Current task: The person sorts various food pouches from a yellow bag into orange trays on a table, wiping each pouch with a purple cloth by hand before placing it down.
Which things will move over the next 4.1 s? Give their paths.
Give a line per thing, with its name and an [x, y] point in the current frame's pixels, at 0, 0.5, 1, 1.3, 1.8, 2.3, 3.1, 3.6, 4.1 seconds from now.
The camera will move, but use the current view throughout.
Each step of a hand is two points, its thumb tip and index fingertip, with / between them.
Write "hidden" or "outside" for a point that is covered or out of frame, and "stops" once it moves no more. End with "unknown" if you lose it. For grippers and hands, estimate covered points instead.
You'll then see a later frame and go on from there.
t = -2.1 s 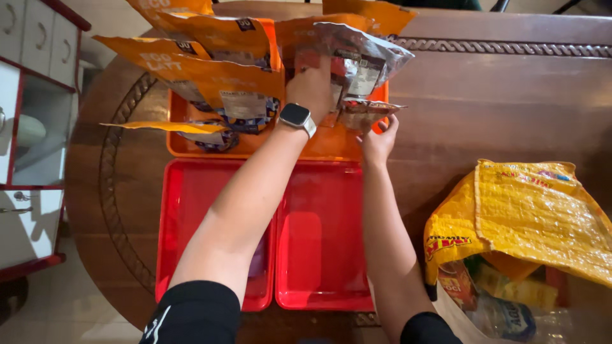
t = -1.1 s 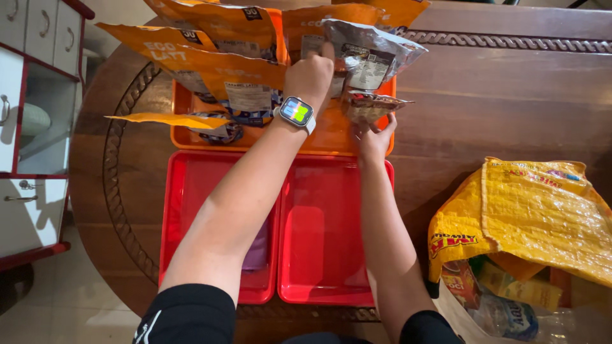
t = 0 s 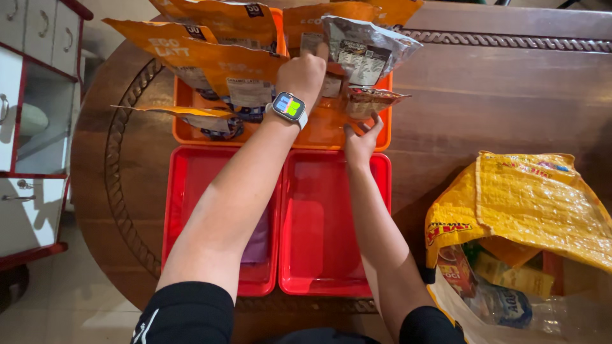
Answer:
purple cloth: [256, 241] [256, 241] [256, 241] [261, 220] [264, 240] outside outside outside outside
orange Eco Latte vanilla pouch: [510, 251] [510, 251] [510, 251] [510, 251] [510, 251] [510, 251] [543, 208] [520, 279] [440, 343]
red pouch with white label: [329, 83] [323, 68] [332, 65] stops
left hand: [315, 62]/[314, 64] [328, 108]/[333, 76] [267, 215]/[233, 198] [261, 193]/[236, 175] [273, 197]/[271, 181] outside/[380, 333] [394, 332]/[389, 302] [399, 333]/[394, 295] [393, 325]/[392, 287]
right hand: [347, 126]/[373, 113] [328, 155]/[349, 134] [309, 306]/[314, 290] outside/[320, 338] outside outside/[379, 331] [510, 222]/[512, 222] [566, 299]/[545, 278] outside/[494, 320]

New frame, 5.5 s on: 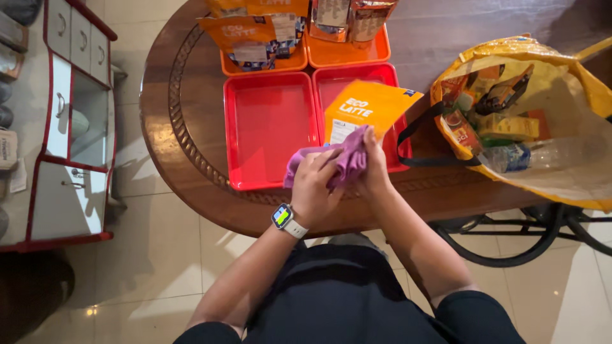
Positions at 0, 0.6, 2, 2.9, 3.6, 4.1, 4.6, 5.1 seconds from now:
purple cloth: [330, 162] [352, 164] [307, 143] hidden [323, 87] [284, 100] [364, 153] [338, 120]
orange Eco Latte vanilla pouch: [363, 119] [365, 112] [362, 138] [350, 146] [363, 146] [387, 124] [398, 93] [391, 107]
left hand: [344, 185]/[343, 160] [338, 186]/[350, 153] [329, 161]/[324, 148] [322, 141]/[321, 132] [330, 127]/[324, 112] [288, 108]/[277, 90] [371, 174]/[379, 143] [348, 142]/[348, 125]
right hand: [374, 131]/[355, 128] [403, 110]/[371, 104] [377, 131]/[391, 105] [370, 163]/[365, 130] [379, 172]/[373, 140] [403, 147]/[402, 117] [466, 117]/[407, 95] [464, 120]/[398, 104]

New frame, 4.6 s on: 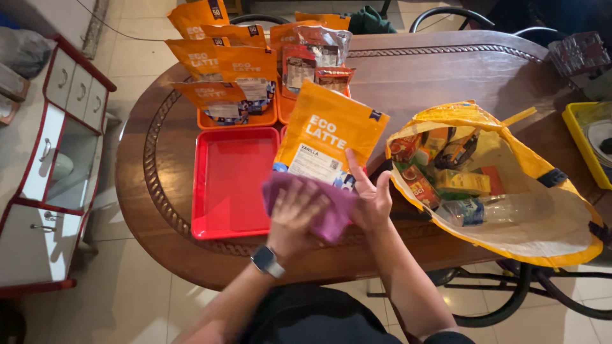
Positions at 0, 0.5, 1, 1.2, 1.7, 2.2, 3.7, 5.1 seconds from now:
purple cloth: [311, 204] [283, 174] [283, 155] [309, 165] [311, 169] [313, 170] [286, 155] [205, 229]
orange Eco Latte vanilla pouch: [325, 153] [320, 165] [306, 177] [302, 171] [305, 166] [304, 169] [304, 191] [229, 217]
left hand: [319, 224]/[323, 194] [293, 194]/[292, 179] [297, 167]/[288, 134] [322, 189]/[331, 156] [318, 186]/[321, 158] [325, 180]/[321, 156] [292, 162]/[289, 151] [223, 247]/[222, 220]
right hand: [392, 173]/[345, 152] [393, 175]/[337, 160] [378, 175]/[320, 169] [373, 173]/[326, 159] [373, 166]/[317, 166] [367, 166]/[311, 172] [337, 179]/[295, 191] [288, 235]/[233, 208]

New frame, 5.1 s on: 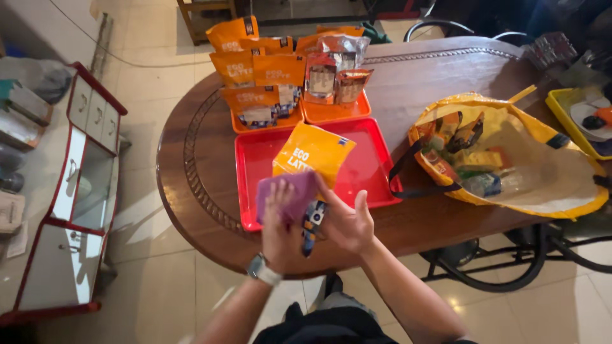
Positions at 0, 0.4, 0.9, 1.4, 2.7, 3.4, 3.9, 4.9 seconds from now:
purple cloth: [287, 196] [287, 197] [306, 216] [311, 210] [328, 161] [333, 169] [330, 158] [349, 181]
orange Eco Latte vanilla pouch: [311, 182] [309, 186] [309, 179] [315, 171] [356, 146] [363, 138] [361, 140] [345, 138]
left hand: [303, 212]/[303, 187] [302, 216]/[303, 192] [312, 230]/[300, 198] [315, 226]/[315, 201] [336, 173]/[330, 152] [342, 185]/[336, 158] [342, 168]/[338, 147] [366, 196]/[368, 171]
right hand: [369, 189]/[311, 176] [369, 203]/[313, 188] [370, 191]/[317, 175] [375, 191]/[323, 173] [407, 161]/[357, 146] [418, 150]/[366, 138] [414, 155]/[359, 145] [406, 147]/[355, 140]

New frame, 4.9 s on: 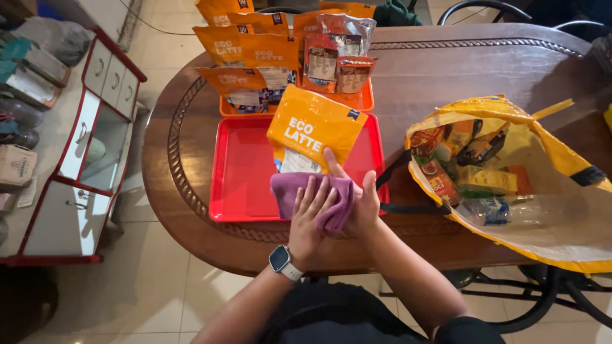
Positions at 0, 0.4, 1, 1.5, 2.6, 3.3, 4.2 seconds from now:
purple cloth: [312, 199] [294, 188] [314, 200] [321, 191] [302, 158] [308, 167] [297, 180]
orange Eco Latte vanilla pouch: [311, 151] [313, 153] [325, 156] [333, 153] [319, 163] [316, 186] [331, 202]
left hand: [330, 218]/[333, 191] [306, 203]/[303, 180] [316, 212]/[319, 191] [325, 202]/[327, 180] [315, 167]/[311, 146] [324, 183]/[340, 156] [316, 188]/[319, 162]
right hand: [379, 171]/[324, 154] [366, 179]/[315, 161] [383, 174]/[329, 157] [388, 176]/[337, 158] [363, 180]/[306, 171] [361, 198]/[309, 199] [387, 200]/[331, 187]

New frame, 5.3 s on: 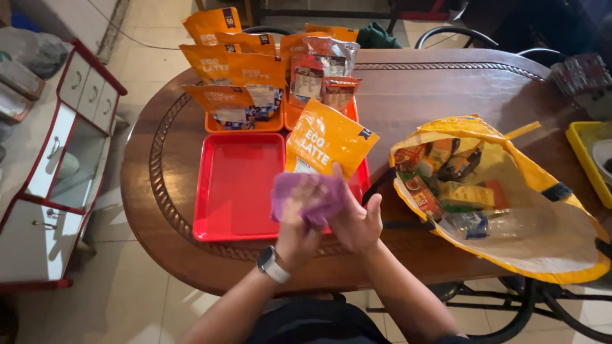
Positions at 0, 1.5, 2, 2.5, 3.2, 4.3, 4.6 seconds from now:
purple cloth: [308, 198] [266, 152] [271, 191] [272, 201] [280, 214] [220, 235] [201, 210]
orange Eco Latte vanilla pouch: [323, 161] [311, 147] [314, 150] [305, 168] [315, 170] [232, 199] [224, 208]
left hand: [321, 213]/[319, 185] [269, 161]/[278, 158] [251, 184]/[274, 171] [254, 202]/[274, 184] [254, 208]/[277, 192] [240, 250]/[236, 221] [213, 228]/[225, 226]
right hand: [383, 195]/[333, 168] [353, 177]/[322, 157] [297, 195]/[321, 149] [295, 205]/[334, 168] [319, 198]/[329, 169] [249, 241]/[260, 202] [246, 250]/[233, 212]

